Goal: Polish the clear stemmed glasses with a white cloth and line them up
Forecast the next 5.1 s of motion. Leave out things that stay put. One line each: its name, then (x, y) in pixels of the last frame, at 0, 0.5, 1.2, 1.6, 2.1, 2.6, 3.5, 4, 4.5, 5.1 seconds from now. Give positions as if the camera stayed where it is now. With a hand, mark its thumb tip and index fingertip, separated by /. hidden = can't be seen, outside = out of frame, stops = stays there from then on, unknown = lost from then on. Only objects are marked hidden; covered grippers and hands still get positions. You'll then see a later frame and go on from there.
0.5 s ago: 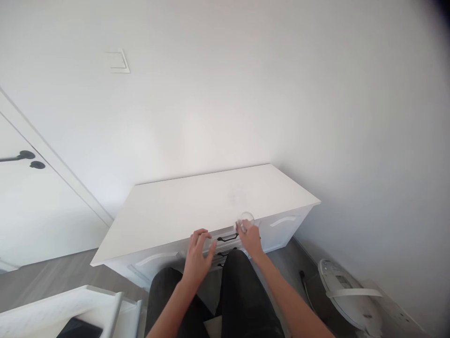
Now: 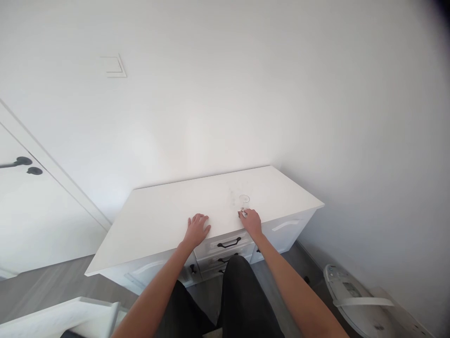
clear stemmed glass: (244, 205) (243, 204) (242, 203) (230, 205) (176, 210) (163, 209) stops
clear stemmed glass: (233, 198) (233, 198) (234, 193) (207, 199) (144, 215) stops
clear stemmed glass: (243, 194) (243, 194) (243, 194) (243, 194) (243, 194) (243, 194) (234, 198) (201, 205) (171, 202) (166, 202)
left hand: (210, 227)/(208, 219) (230, 209)/(230, 200) (234, 210)/(234, 203) (209, 214)/(209, 207) (157, 228)/(158, 218) (155, 229)/(156, 220) (148, 234)/(148, 223) (148, 237)/(145, 227) stops
right hand: (240, 213)/(242, 211) (240, 214)/(240, 206) (240, 214)/(240, 209) (228, 218)/(228, 212) (178, 223)/(177, 216) (167, 222)/(165, 214) (235, 204)/(237, 197) (213, 216)/(213, 208) (182, 210)/(181, 203) (175, 214)/(174, 208)

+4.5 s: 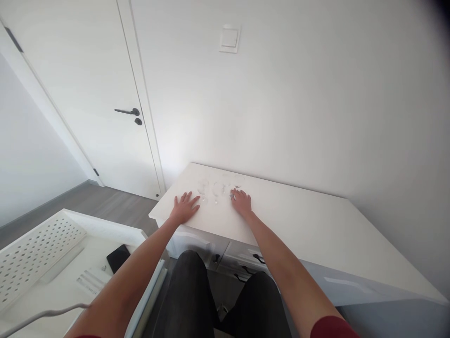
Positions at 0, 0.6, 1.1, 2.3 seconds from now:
clear stemmed glass: (237, 190) (230, 187) (232, 189) (229, 194)
right hand: (231, 199)/(232, 192) (224, 200)/(224, 193) (226, 206)/(226, 199) (230, 221)/(231, 215)

